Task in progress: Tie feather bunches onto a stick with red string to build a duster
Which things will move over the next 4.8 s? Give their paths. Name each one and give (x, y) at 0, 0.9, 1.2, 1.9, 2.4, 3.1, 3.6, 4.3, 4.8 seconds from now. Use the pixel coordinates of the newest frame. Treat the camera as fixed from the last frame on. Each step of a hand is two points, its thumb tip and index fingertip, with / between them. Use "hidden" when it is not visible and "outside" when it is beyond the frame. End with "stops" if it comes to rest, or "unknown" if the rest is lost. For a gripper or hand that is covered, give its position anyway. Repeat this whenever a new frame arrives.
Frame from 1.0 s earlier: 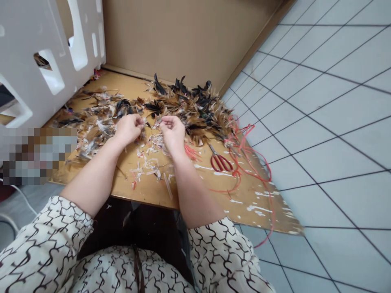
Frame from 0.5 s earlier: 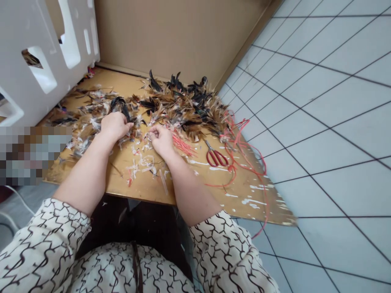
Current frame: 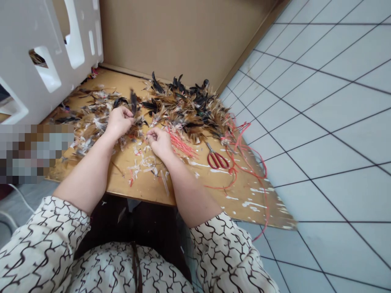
long black feather: (133, 103) (158, 107) (155, 108) (160, 110) (173, 110) (190, 112) (190, 111) (180, 115) (166, 114)
slender black feather: hidden (120, 102) (119, 103) (119, 103) (136, 118) (157, 123) (155, 122) (149, 128) (124, 101)
left hand: (134, 120)/(133, 117) (135, 114)/(134, 112) (126, 117)/(126, 114) (118, 110)/(123, 104) (134, 122)/(140, 122) (131, 129)/(137, 131) (134, 115)/(139, 109) (142, 131)/(139, 133) (117, 111)/(119, 113)
right hand: (147, 137)/(145, 136) (146, 128)/(153, 136) (142, 129)/(151, 137) (147, 129)/(154, 136) (154, 126)/(156, 126) (165, 118)/(166, 123) (167, 113)/(165, 122) (162, 119)/(161, 123) (153, 124)/(152, 127)

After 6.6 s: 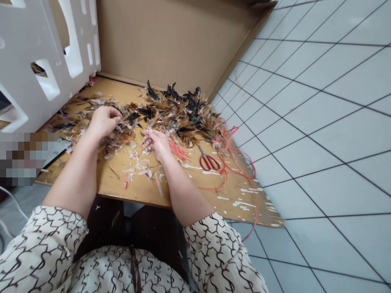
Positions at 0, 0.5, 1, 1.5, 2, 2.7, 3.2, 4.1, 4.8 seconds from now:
small bunch of tan feathers: hidden hidden hidden (105, 119) (110, 119) (152, 122) (155, 126) stops
left hand: (118, 119)/(121, 118) (94, 151)/(97, 130) (100, 135)/(100, 133) (105, 121)/(104, 119) (105, 123)/(104, 122) (152, 129)/(146, 128) (149, 139)/(146, 133) (151, 139)/(147, 139) (150, 137)/(150, 138)
right hand: (146, 128)/(144, 133) (145, 130)/(143, 134) (145, 130)/(142, 136) (143, 130)/(141, 137) (142, 130)/(141, 137) (145, 128)/(148, 132) (147, 132)/(152, 135) (147, 127)/(155, 135) (148, 127)/(154, 133)

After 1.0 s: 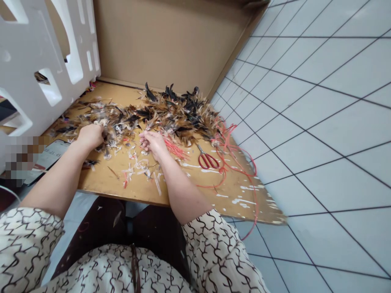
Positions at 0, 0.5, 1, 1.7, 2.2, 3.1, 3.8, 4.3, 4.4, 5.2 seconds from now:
small bunch of tan feathers: hidden (104, 121) (109, 122) (149, 123) (152, 127) (152, 126) (151, 125) (150, 126) (150, 126) (148, 129)
left hand: (100, 137)/(100, 135) (104, 124)/(103, 122) (104, 126)/(103, 125) (148, 129)/(143, 129) (146, 139)/(144, 134) (148, 139)/(144, 140) (148, 138)/(147, 138) (148, 138)/(146, 137) (147, 139)/(145, 138) (142, 140)/(143, 142)
right hand: (142, 131)/(139, 136) (140, 131)/(139, 137) (140, 132)/(138, 138) (143, 129)/(145, 133) (144, 133)/(149, 135) (145, 128)/(152, 135) (145, 128)/(151, 133) (145, 132)/(151, 135) (145, 133)/(150, 136) (146, 139)/(146, 140)

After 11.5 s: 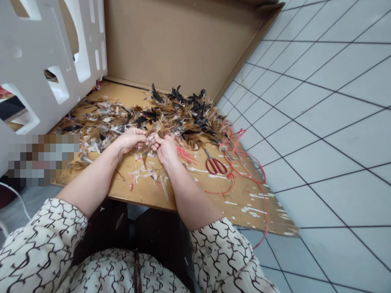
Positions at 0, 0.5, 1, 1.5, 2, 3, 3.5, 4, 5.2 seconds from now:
small bunch of tan feathers: (160, 130) (169, 130) (164, 131) (165, 130) (175, 130) (163, 130) (162, 130) (152, 127) (156, 129)
left hand: (150, 143)/(148, 141) (146, 143)/(144, 140) (152, 142)/(152, 140) (149, 142)/(149, 141) (146, 140)/(145, 140) (158, 140)/(154, 147) (154, 142)/(153, 147) (148, 133)/(147, 137) (153, 141)/(150, 143)
right hand: (151, 133)/(155, 137) (160, 129)/(166, 133) (153, 133)/(158, 137) (152, 132)/(158, 137) (165, 128)/(171, 132) (152, 133)/(158, 137) (154, 134)/(158, 137) (167, 131)/(171, 128) (148, 134)/(156, 140)

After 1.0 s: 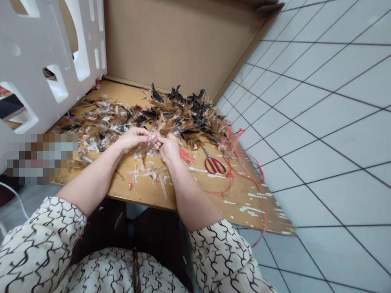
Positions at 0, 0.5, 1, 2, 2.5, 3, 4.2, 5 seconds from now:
small bunch of tan feathers: (164, 130) (164, 130) (174, 129) (163, 130) (161, 129) (151, 127) (156, 128) (155, 128)
left hand: (152, 141)/(151, 139) (148, 141)/(148, 140) (145, 140)/(145, 139) (158, 140)/(153, 146) (154, 141)/(153, 146) (147, 132)/(147, 136) (152, 140)/(150, 142) (152, 139)/(150, 139)
right hand: (153, 132)/(157, 136) (151, 132)/(158, 136) (165, 128)/(171, 131) (152, 132)/(158, 136) (153, 133)/(158, 136) (166, 131)/(170, 128) (147, 134)/(156, 139) (148, 136)/(154, 139)

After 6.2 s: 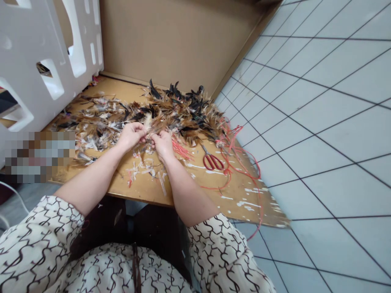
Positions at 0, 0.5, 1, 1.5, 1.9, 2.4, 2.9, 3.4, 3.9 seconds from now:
small bunch of tan feathers: (152, 125) (153, 126) (153, 125) (153, 125) (152, 126) (151, 124) (151, 123) (151, 123) (139, 115)
left hand: (149, 132)/(146, 132) (152, 136)/(148, 136) (148, 136)/(148, 135) (151, 137)/(147, 136) (153, 136)/(148, 137) (150, 136)/(147, 136) (151, 136)/(147, 135) (151, 137)/(147, 136) (136, 129)/(136, 130)

